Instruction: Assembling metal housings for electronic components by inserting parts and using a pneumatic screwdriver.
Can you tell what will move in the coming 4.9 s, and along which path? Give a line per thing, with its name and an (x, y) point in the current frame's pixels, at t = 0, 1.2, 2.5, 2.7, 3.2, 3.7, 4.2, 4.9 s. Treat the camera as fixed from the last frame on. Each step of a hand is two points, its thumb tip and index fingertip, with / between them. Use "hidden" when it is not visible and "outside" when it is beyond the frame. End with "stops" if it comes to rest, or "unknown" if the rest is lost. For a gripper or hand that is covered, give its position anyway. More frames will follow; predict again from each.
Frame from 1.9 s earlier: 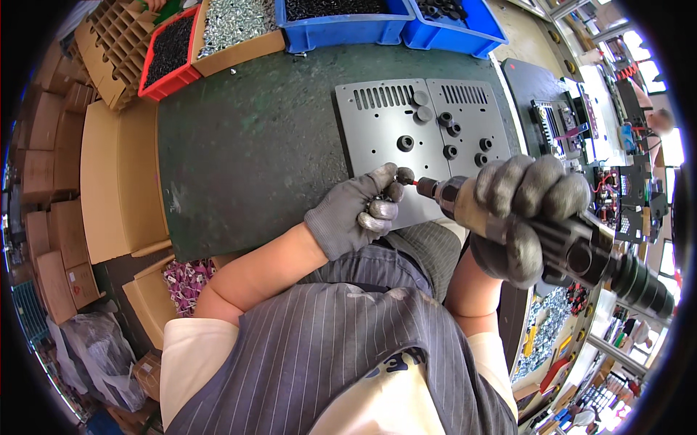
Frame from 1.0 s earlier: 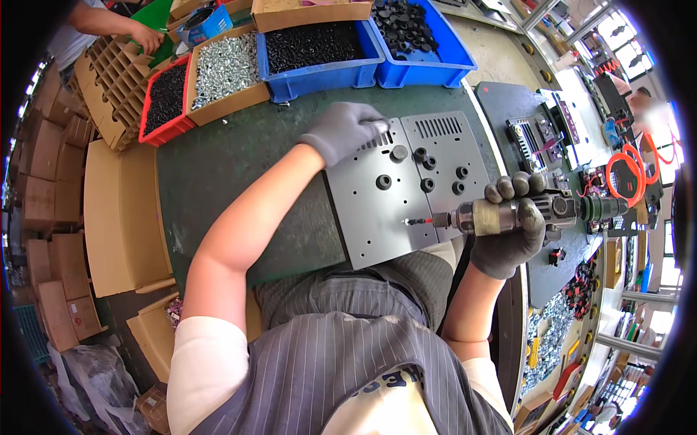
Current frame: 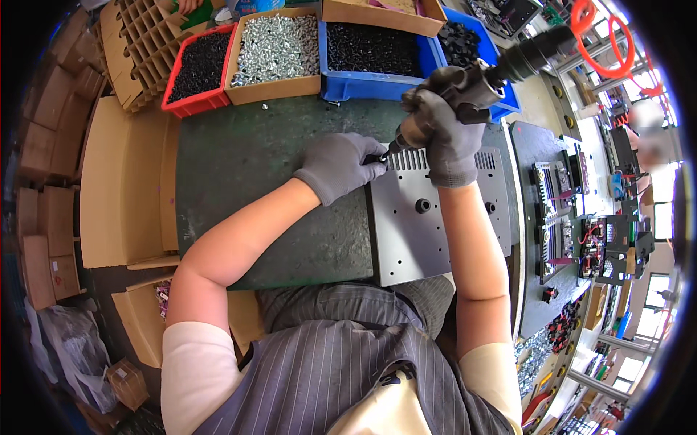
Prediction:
pneumatic screwdriver: (463, 96) (517, 155) (554, 269) (557, 242) (557, 191) (514, 116) (496, 99) (568, 236)
black rubber foot: (440, 178) (440, 178) (440, 178) (440, 178) (436, 167) (433, 156) (440, 157) (440, 157)
handful of small silver screws: hidden (337, 159) (402, 256) hidden hidden hidden (393, 188) (394, 210)
left hand: (381, 167)/(382, 148) (351, 139)/(366, 137) (424, 230)/(416, 260) (439, 201)/(434, 193) (435, 156)/(432, 145) (435, 164)/(432, 149) (406, 169)/(416, 167) (403, 184)/(420, 182)
right hand: (425, 95)/(439, 77) (481, 170)/(478, 142) (538, 279)/(555, 231) (562, 244)/(562, 207) (542, 186)/(542, 161) (485, 114)/(489, 101) (465, 110)/(464, 97) (554, 234)/(567, 192)

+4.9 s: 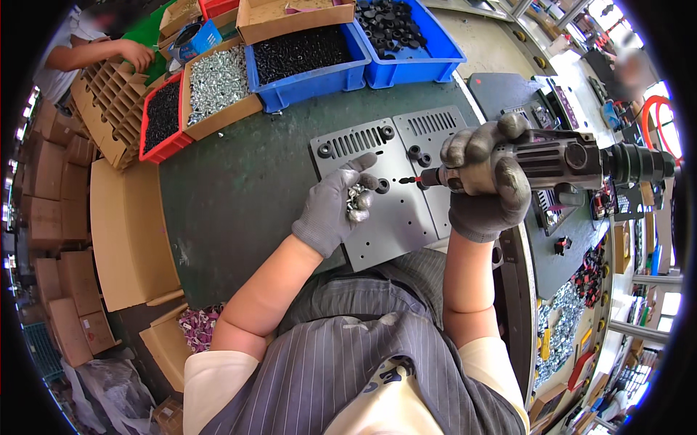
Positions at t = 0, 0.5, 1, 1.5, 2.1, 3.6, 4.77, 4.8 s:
pneumatic screwdriver: (528, 167) (529, 180) (511, 174) (523, 207) (539, 156) (456, 61) (515, 103) (518, 111)
black rubber foot: (414, 152) (414, 152) (414, 152) (414, 152) (408, 148) (407, 128) stops
handful of small silver screws: (354, 197) (352, 213) (351, 220) (377, 222) hidden hidden (347, 146) (351, 151)
left hand: (355, 170)/(373, 163) (365, 179)/(384, 185) (357, 187)/(383, 195) (381, 188)/(407, 193) (407, 154)/(404, 140) (411, 137)/(406, 126) (352, 113)/(365, 112) (357, 122)/(371, 119)
right hand: (506, 170)/(511, 118) (507, 182)/(508, 131) (485, 180)/(483, 125) (507, 212)/(516, 161) (536, 155)/(528, 128) (425, 73)/(431, 56) (490, 104)/(485, 74) (493, 112)/(489, 80)

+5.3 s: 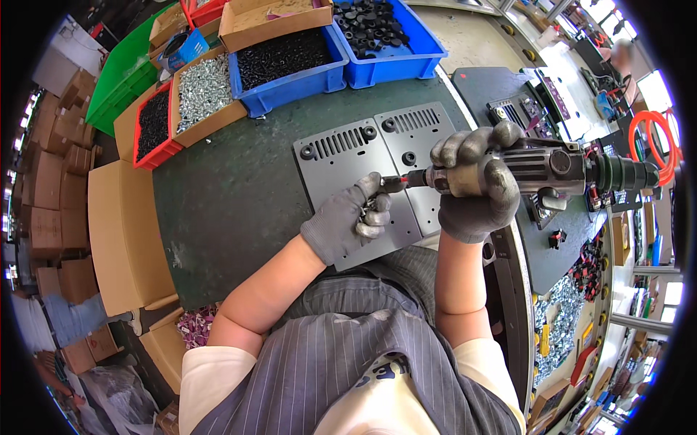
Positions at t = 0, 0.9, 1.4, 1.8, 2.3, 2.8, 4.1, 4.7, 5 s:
pneumatic screwdriver: (517, 172) (543, 133) (485, 57) (475, 52) (537, 130) (519, 176) (518, 232) (554, 212) (569, 226)
black rubber foot: (408, 159) (422, 128) (438, 113) stops
handful of small silver screws: (367, 209) hidden hidden hidden hidden hidden (385, 228) hidden hidden
left hand: (373, 174)/(395, 186) (420, 139)/(420, 125) (439, 122)/(435, 113) (438, 121)/(434, 111) (422, 99)/(421, 87) (320, 119)/(334, 114) (385, 200)/(409, 212) (432, 213)/(441, 215) (443, 164)/(445, 150)
right hand: (502, 177)/(502, 128) (533, 123)/(532, 107) (462, 61)/(469, 56) (451, 61)/(456, 55) (501, 134)/(510, 108) (493, 191)/(492, 154) (505, 240)/(529, 186) (567, 211)/(570, 182) (574, 221)/(580, 196)

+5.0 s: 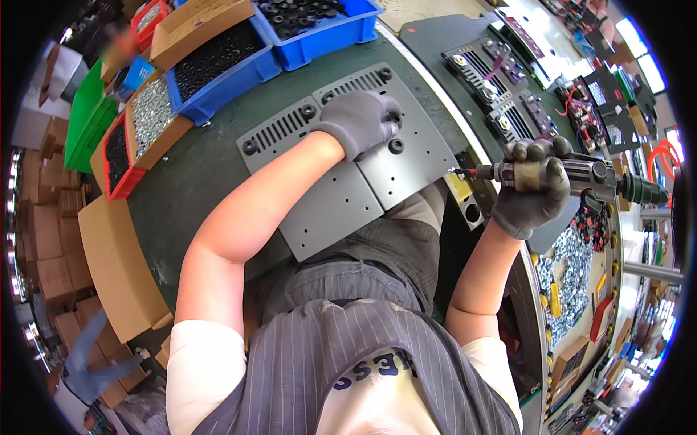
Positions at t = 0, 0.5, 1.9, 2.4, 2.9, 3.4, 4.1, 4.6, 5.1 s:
pneumatic screwdriver: (555, 176) (530, 123) (514, 169) (511, 170) (524, 167) (516, 178) (467, 116) (502, 132) (459, 153)
black rubber foot: (393, 121) (448, 157) hidden hidden (438, 161) stops
black rubber foot: (396, 145) (396, 145) (396, 145) (396, 145) (398, 153) (390, 195) stops
handful of small silver screws: hidden hidden hidden (358, 196) hidden hidden hidden (312, 178) (325, 189)
left hand: (398, 128)/(399, 112) (445, 163)/(442, 153) (372, 142)/(378, 126) (368, 163)/(389, 165) (394, 145)/(389, 130) (393, 203)/(391, 188) (394, 194)/(386, 185) (321, 151)/(341, 144) (321, 161)/(345, 171)
right hand: (561, 169)/(564, 139) (504, 120)/(513, 100) (560, 184)/(546, 158) (513, 176)/(518, 115) (545, 163)/(534, 123) (496, 183)/(497, 137) (415, 149)/(420, 111) (463, 148)/(458, 91) (457, 164)/(451, 84)

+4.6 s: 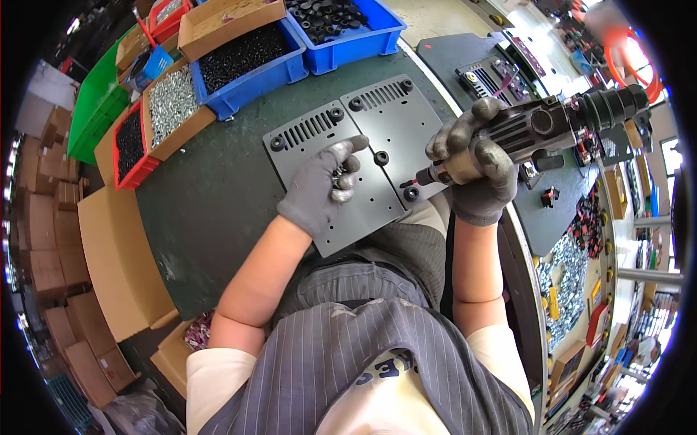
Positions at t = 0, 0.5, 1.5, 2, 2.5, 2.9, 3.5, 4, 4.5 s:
pneumatic screwdriver: (517, 137) (490, 150) (515, 195) (520, 183) (498, 189) (469, 164) (490, 171) (477, 171) (462, 190)
black rubber foot: (381, 158) (381, 158) (381, 158) (381, 156) (392, 206) stops
handful of small silver screws: (337, 176) (349, 187) (375, 210) hidden hidden hidden hidden (332, 221) (343, 229)
left hand: (347, 151)/(365, 146) (349, 160)/(369, 171) (385, 170)/(399, 199) (395, 165)/(381, 148) (390, 216)/(390, 199) (391, 211)/(387, 197) (349, 174)/(364, 169) (344, 185)/(365, 179) (348, 185)/(363, 222)
right hand: (486, 149)/(480, 102) (489, 158)/(484, 96) (498, 199)/(517, 151) (535, 181)/(528, 142) (471, 192)/(482, 152) (417, 185)/(426, 152) (459, 171)/(472, 127) (487, 177)/(471, 111) (455, 201)/(464, 130)

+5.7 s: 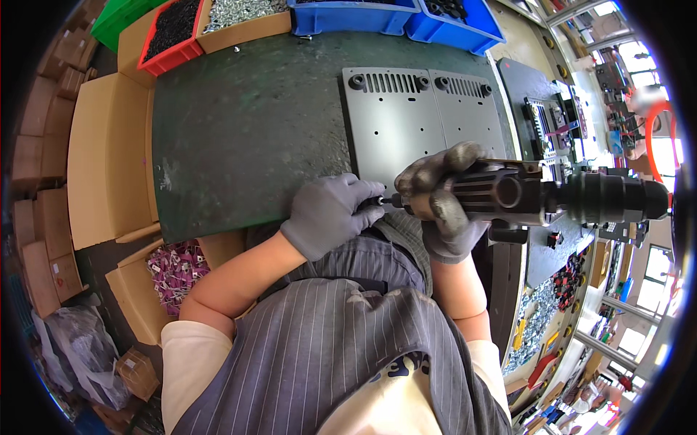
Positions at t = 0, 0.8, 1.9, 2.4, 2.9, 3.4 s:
pneumatic screwdriver: (501, 194) (489, 169) (401, 158) stops
left hand: (379, 213)/(377, 190) (382, 205)/(373, 189) outside outside outside (175, 34)/(175, 25)
right hand: (427, 197)/(467, 155) (409, 195)/(435, 147) (399, 166)/(383, 144) (393, 171)/(384, 154) (395, 174)/(382, 156) (399, 173)/(384, 155)

